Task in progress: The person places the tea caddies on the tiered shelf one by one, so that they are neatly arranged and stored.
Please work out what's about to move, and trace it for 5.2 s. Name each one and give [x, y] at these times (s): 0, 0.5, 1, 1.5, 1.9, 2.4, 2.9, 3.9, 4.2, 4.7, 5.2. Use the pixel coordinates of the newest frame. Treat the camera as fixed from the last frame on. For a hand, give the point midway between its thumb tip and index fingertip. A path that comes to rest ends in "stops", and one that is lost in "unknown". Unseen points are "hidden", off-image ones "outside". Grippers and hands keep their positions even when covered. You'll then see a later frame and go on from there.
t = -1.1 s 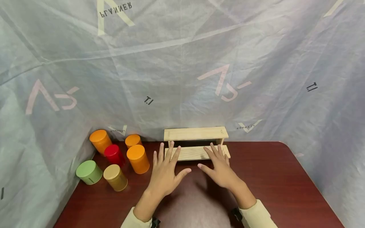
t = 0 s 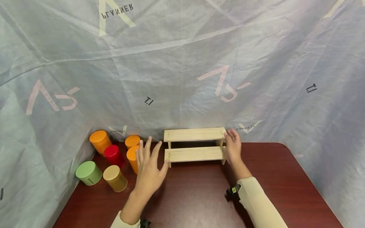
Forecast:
tall orange tea caddy: [134, 159] [134, 159] [134, 159] [141, 160] [142, 158] [152, 150] [169, 140] [188, 134] [193, 131] [199, 128] [205, 126]
left hand: [167, 151] [146, 147] [142, 149] [141, 151] [142, 149] [152, 139] [169, 130] [189, 123] [195, 121] [204, 120] [209, 118]
right hand: [231, 131] [227, 131] [225, 131] [224, 132] [224, 134] stops

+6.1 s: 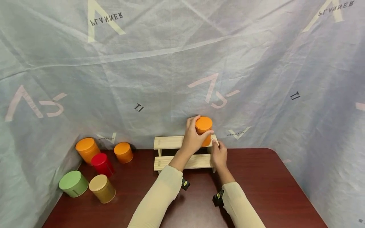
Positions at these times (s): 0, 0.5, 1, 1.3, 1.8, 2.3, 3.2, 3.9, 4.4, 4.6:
left hand: [209, 123] [210, 123] [210, 123] [210, 123] [210, 123] [210, 123] [204, 125] [200, 133] [193, 137] [191, 139]

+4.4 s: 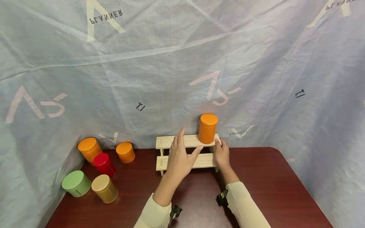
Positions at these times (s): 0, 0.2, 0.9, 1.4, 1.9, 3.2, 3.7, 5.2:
gold tea caddy: [105, 189] [105, 189] [105, 189] [105, 189] [105, 189] [105, 189] [108, 188] [117, 178]
left hand: [195, 137] [193, 139] [187, 144] [177, 154] [162, 160] [119, 175] [111, 180] [119, 171]

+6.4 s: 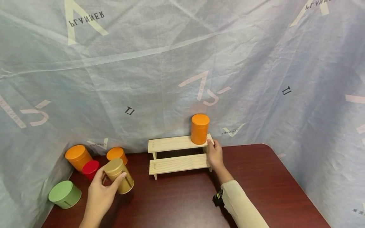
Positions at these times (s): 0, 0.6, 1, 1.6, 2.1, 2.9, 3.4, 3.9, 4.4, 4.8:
gold tea caddy: [119, 176] [127, 173] [135, 168] [140, 164] [147, 160] [156, 154] [159, 151] [164, 148] [168, 146] [171, 144]
left hand: [121, 168] [129, 165] [137, 160] [143, 158] [152, 155] [159, 149] [164, 146] [169, 143] [173, 141] [175, 139]

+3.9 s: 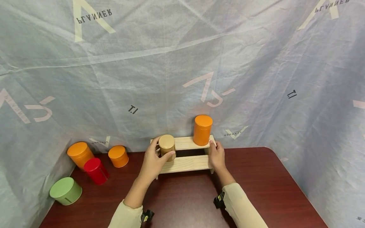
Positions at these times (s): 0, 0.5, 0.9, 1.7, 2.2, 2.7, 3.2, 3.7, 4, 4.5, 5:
gold tea caddy: [167, 148] [171, 146] [174, 144] [177, 140] [179, 137] [180, 135] stops
left hand: [172, 144] [176, 141] [178, 140] [181, 135] [181, 132] [183, 131] [183, 131] [183, 132] [184, 133] [185, 134] [182, 137]

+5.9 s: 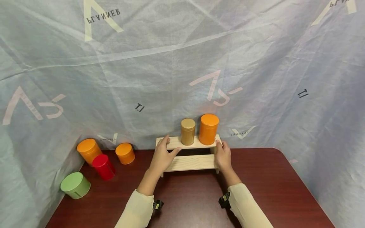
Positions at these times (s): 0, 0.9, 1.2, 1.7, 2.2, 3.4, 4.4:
left hand: [176, 141] [162, 145] [156, 145] [144, 145] [133, 149] [106, 157] [105, 155]

